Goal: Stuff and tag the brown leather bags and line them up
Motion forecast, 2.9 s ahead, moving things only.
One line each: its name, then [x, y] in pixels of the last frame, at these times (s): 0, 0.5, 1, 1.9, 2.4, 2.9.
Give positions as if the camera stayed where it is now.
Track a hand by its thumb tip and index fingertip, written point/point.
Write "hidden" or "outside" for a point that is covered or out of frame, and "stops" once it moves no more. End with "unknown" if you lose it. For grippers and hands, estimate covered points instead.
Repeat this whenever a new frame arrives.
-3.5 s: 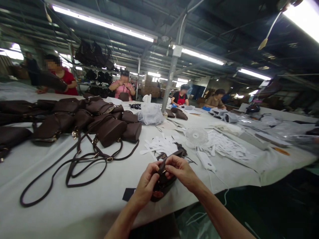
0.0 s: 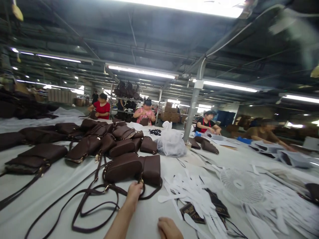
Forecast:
brown leather bag: [150, 170] [157, 163] [172, 173] [138, 208] [135, 205] outside
left hand: [146, 182]/[143, 183] [149, 161]/[145, 168] [164, 161]/[160, 162] [121, 195]/[120, 191] [95, 223]/[83, 203] [102, 236]/[102, 215]

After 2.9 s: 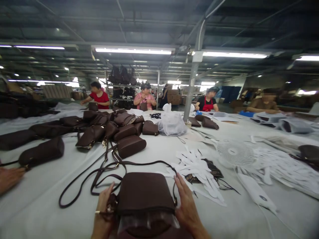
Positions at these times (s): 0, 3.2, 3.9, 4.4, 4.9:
brown leather bag: [146, 201] [148, 187] [148, 187] [148, 187] [144, 199]
black hang tag with string: hidden [212, 180] outside [159, 235] [149, 215]
left hand: [115, 197]/[114, 184] [154, 222]/[161, 209] outside [122, 207]/[126, 213] [127, 195]/[130, 179]
right hand: [171, 196]/[174, 177] [211, 177]/[216, 181] outside/[169, 213] [132, 222]/[142, 233] [119, 182]/[123, 187]

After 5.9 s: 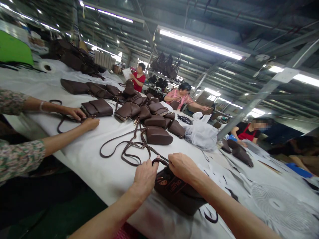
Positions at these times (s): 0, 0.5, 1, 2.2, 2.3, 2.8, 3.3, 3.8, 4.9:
brown leather bag: [180, 193] [182, 192] [183, 191] [184, 191] [184, 191] [185, 191] [187, 187] [186, 189] [187, 185]
black hang tag with string: [174, 186] [179, 188] [175, 186] [178, 190] [177, 190] [175, 186] [170, 187] [150, 166] hidden
left hand: [151, 170]/[157, 160] [163, 167]/[167, 169] [160, 168]/[162, 174] [164, 162]/[164, 164] [164, 163]/[163, 164] [165, 165]/[162, 164] [159, 161]/[155, 159] [159, 159]/[157, 159] [156, 160]/[156, 159]
right hand: [171, 161]/[170, 164] [169, 162]/[170, 165] [173, 166]/[166, 164] [168, 162]/[167, 168] [168, 163]/[167, 168] [175, 169]/[170, 173] [172, 181]/[173, 185] [160, 162]/[159, 164] [156, 161]/[156, 163]

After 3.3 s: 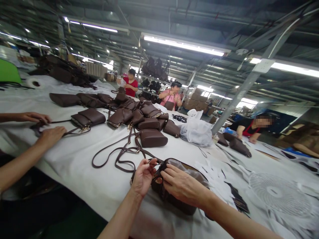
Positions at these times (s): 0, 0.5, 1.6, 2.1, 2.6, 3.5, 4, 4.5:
brown leather bag: [180, 187] [178, 190] [181, 185] [180, 184] [184, 182] [183, 187] [177, 185] [168, 177]
black hang tag with string: [164, 191] [141, 170] hidden [129, 178] [153, 189] hidden hidden hidden
left hand: [150, 165]/[147, 163] [150, 163]/[149, 163] [147, 164]/[149, 163] [123, 177]/[123, 178] [154, 167]/[159, 157] [141, 159]/[141, 158] [147, 140]/[148, 139] [144, 144]/[146, 141]
right hand: [165, 184]/[166, 187] [151, 165]/[150, 168] [149, 165]/[148, 167] [178, 173]/[169, 156] [202, 191]/[198, 157] [210, 195]/[199, 176] [203, 187]/[193, 174] unknown

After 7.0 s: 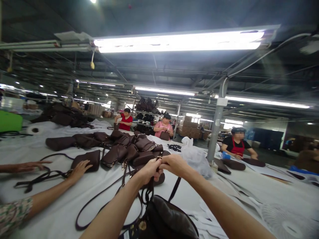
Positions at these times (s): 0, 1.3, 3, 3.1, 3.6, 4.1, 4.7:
brown leather bag: [168, 220] [165, 221] [176, 231] [175, 234] [168, 236] [168, 233] [162, 227]
white paper strip: hidden hidden hidden outside outside outside [189, 228]
left hand: [165, 159]/[162, 166] [169, 177]/[167, 172] [179, 184]/[173, 185] [178, 184]/[173, 185] [173, 187]/[171, 187] stops
right hand: [163, 165]/[164, 167] [168, 166]/[171, 169] outside outside outside outside [182, 223]/[180, 236]

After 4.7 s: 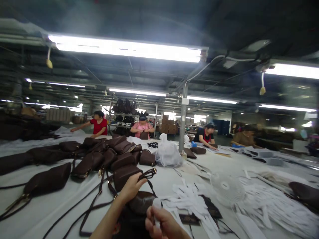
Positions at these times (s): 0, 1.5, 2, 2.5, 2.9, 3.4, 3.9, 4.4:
brown leather bag: [136, 216] [144, 196] [139, 200] [135, 227] [140, 228] [140, 227] [141, 229] [142, 219]
white paper strip: [157, 207] [136, 174] [138, 177] [142, 185] [144, 190] [139, 181] [137, 182] [137, 185]
left hand: [147, 178]/[145, 181] [138, 183]/[140, 178] [140, 195]/[136, 168] [138, 182]/[142, 176] [139, 188]/[142, 183] [140, 187]/[141, 188] [136, 181]/[139, 180] [135, 185]/[140, 183]
right hand: [151, 205]/[150, 216] [138, 184]/[139, 188] [142, 177]/[139, 182] [139, 187]/[139, 183] [141, 193]/[137, 185] [141, 178]/[142, 182] [136, 182]/[138, 186] [136, 181]/[139, 182]

